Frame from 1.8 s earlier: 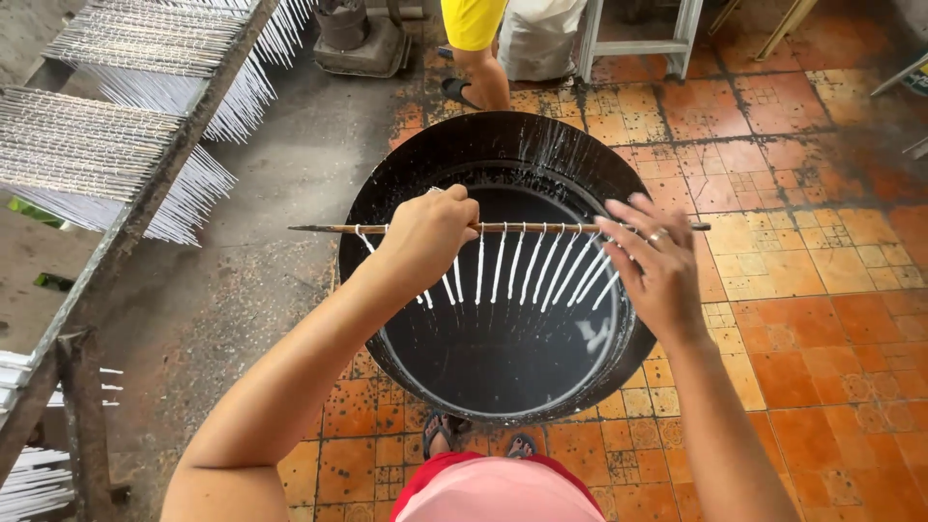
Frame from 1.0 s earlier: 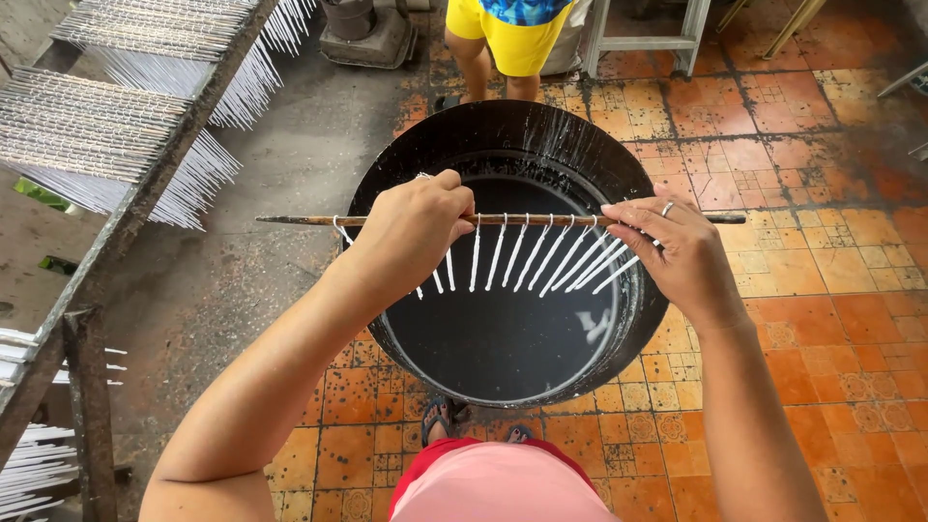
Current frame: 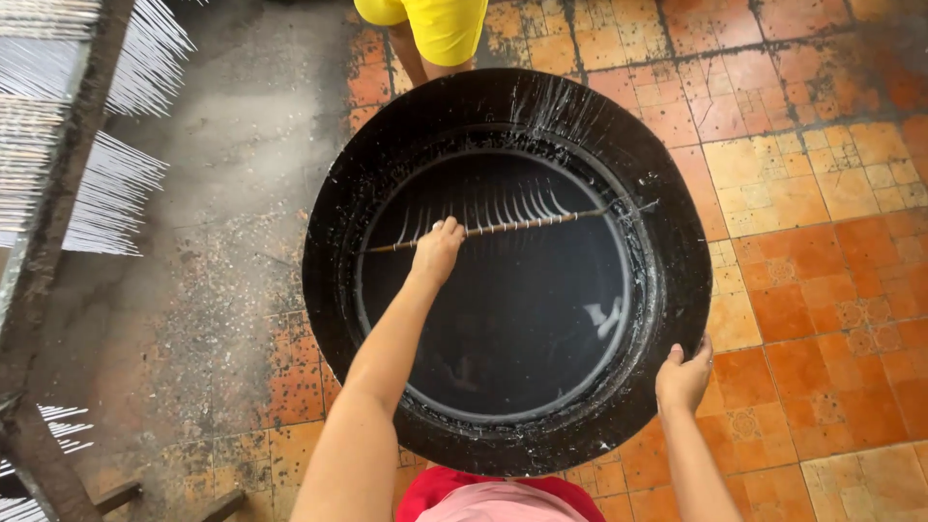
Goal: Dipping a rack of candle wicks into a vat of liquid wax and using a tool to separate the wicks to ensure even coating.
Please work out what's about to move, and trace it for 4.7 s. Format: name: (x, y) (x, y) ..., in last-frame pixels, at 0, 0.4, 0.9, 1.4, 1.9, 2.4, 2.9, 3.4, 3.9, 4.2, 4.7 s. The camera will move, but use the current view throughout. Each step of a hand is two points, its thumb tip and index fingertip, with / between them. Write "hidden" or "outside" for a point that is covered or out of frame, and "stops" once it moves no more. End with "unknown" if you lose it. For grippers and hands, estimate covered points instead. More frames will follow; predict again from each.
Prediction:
wooden rod with white wicks: (486, 229) (486, 259) (482, 239) (510, 292) (537, 369) (537, 383) (530, 378) (519, 361) (520, 329) (483, 265) (475, 287)
left hand: (461, 240)/(458, 237) (468, 265)/(464, 264) (464, 247)/(458, 242) (475, 295)/(462, 292) (469, 370)/(462, 378) (482, 374)/(463, 375) (480, 387)/(462, 387) (482, 369)/(467, 368) (483, 330)/(469, 325) (461, 268)/(454, 261) (461, 296)/(455, 290)
right hand: (678, 350)/(704, 338) (677, 346)/(702, 340) (679, 344)/(702, 334) (709, 328)/(755, 308) (759, 363)/(749, 336) (783, 401)/(811, 371) (663, 337)/(706, 331) (673, 332)/(698, 320) stops

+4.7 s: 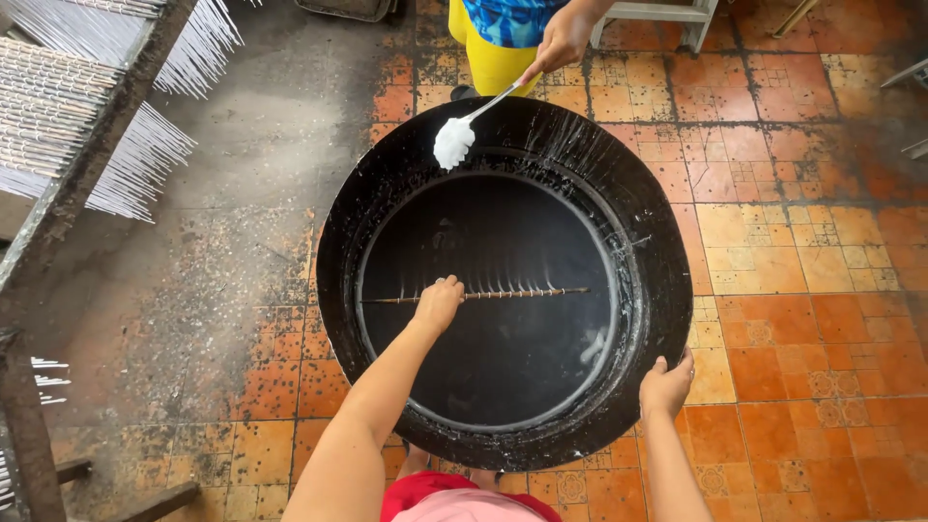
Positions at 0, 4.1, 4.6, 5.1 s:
wooden rod with white wicks: (476, 294) outside outside outside
left hand: (461, 302)/(456, 294) outside outside outside

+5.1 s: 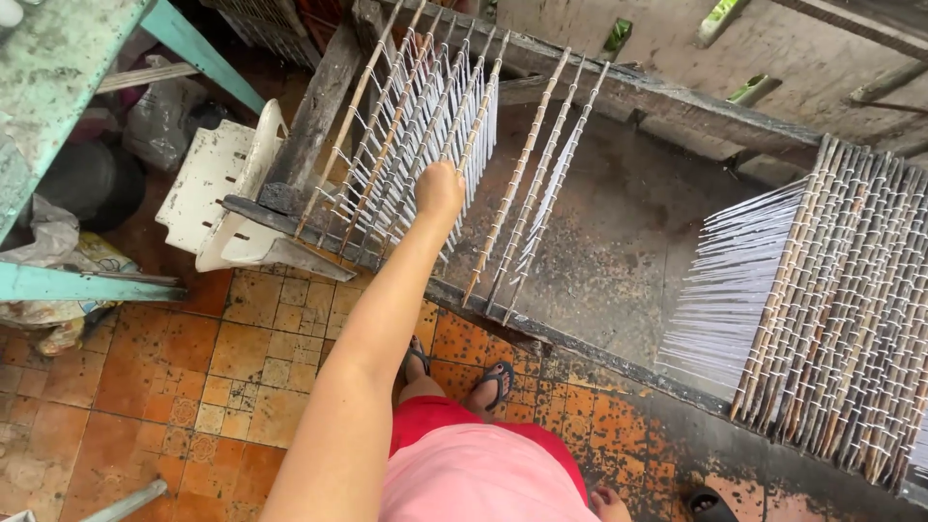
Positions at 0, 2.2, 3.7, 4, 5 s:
wooden rod with white wicks: (458, 162) (441, 146) hidden hidden hidden
wooden rod with white wicks: (516, 177) (522, 158) outside hidden outside
left hand: (459, 179)/(453, 184) (513, 159)/(508, 163) outside unknown

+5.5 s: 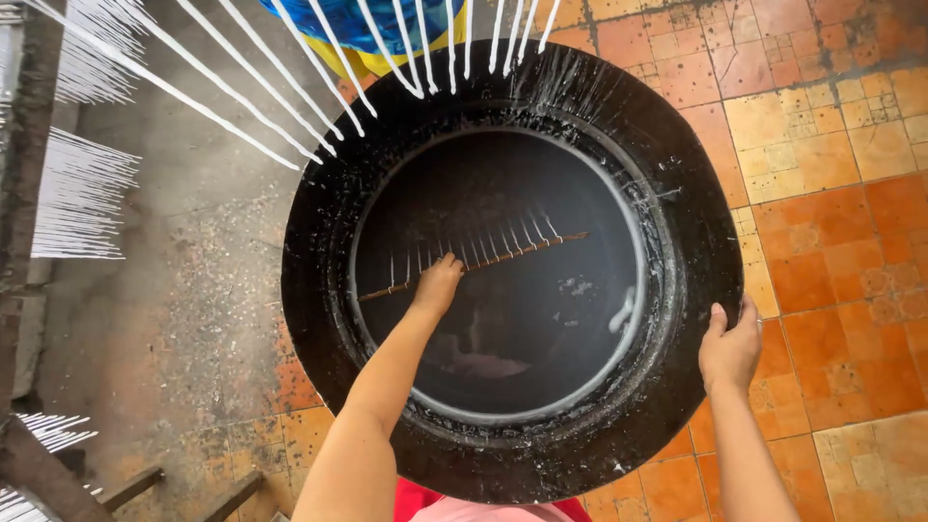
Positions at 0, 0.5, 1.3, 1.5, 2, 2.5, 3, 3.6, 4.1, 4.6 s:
wooden rod with white wicks: (474, 265) (478, 250) (542, 392) (554, 423) (566, 434) (476, 261) (469, 246) (473, 242) (485, 314) (547, 477)
left hand: (461, 275)/(457, 269) (461, 262)/(457, 259) (496, 400)/(479, 404) (518, 441)/(499, 410) (522, 449)/(509, 406) (467, 263)/(458, 254) (457, 258)/(451, 253) (461, 254)/(455, 250) (473, 307)/(460, 303) (479, 477)/(470, 453)
right hand: (719, 307)/(744, 298) (722, 304)/(746, 294) (635, 383)/(635, 357) (665, 419)/(649, 402) (677, 438)/(656, 412) (638, 305)/(682, 252) (710, 317)/(755, 312) (715, 319)/(752, 307) (569, 325)/(565, 289) (610, 480)/(596, 460)

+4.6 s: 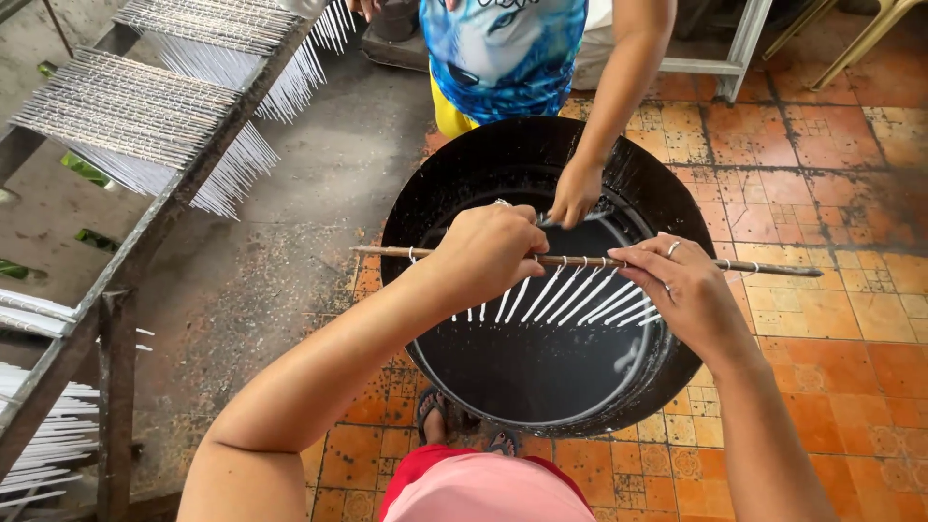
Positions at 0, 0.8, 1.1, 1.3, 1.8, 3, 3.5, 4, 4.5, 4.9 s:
wooden rod with white wicks: (580, 268) (591, 280) (578, 290) (541, 273) (517, 261) (546, 227) (582, 266) (582, 278) (546, 252) (518, 224)
left hand: (538, 266)/(536, 253) (562, 286)/(559, 272) (549, 291)/(547, 282) (530, 272)/(526, 266) (507, 270)/(503, 264) (535, 225)/(526, 220) (563, 268)/(556, 258) (559, 277)/(556, 266) (536, 250)/(532, 242) (509, 233)/(505, 226)
right hand: (618, 268)/(611, 256) (624, 280)/(617, 267) (618, 291)/(628, 252) (702, 288)/(750, 266) (697, 342)/(726, 342) stops

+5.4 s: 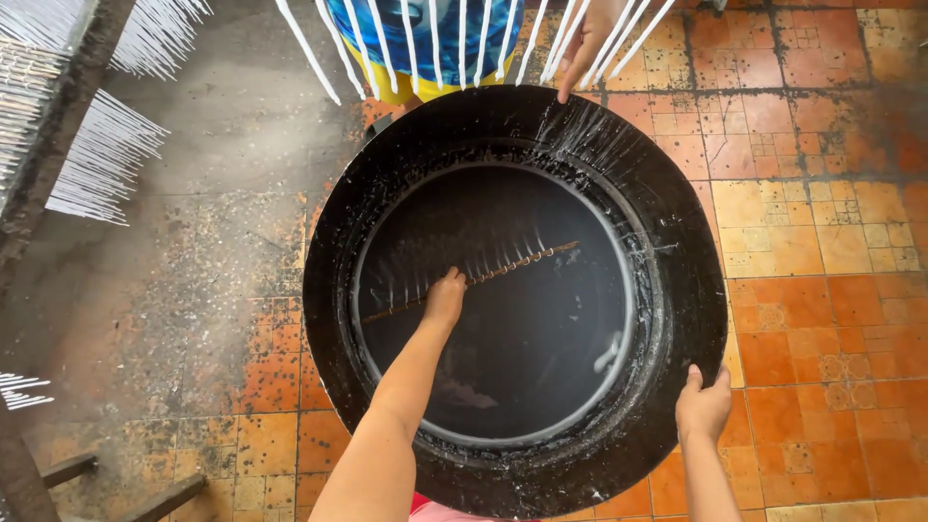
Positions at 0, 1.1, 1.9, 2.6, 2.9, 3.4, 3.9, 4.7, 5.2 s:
wooden rod with white wicks: (471, 278) (519, 376) (600, 475) (555, 453) (541, 429) (490, 290) (470, 270) (460, 236) (513, 295)
left hand: (461, 286)/(460, 284) (508, 372)/(498, 364) (563, 478)/(553, 441) (527, 454)/(515, 448) (511, 434)/(504, 424) (472, 295)/(467, 287) (461, 280)/(454, 280) (458, 245)/(449, 240) (502, 295)/(492, 290)
right hand: (699, 366)/(722, 365) (647, 392)/(654, 354) outside/(748, 491) outside (696, 378)/(741, 388) (692, 375)/(712, 369) (700, 376)/(718, 371) (695, 367)/(717, 362) (691, 365)/(709, 357)

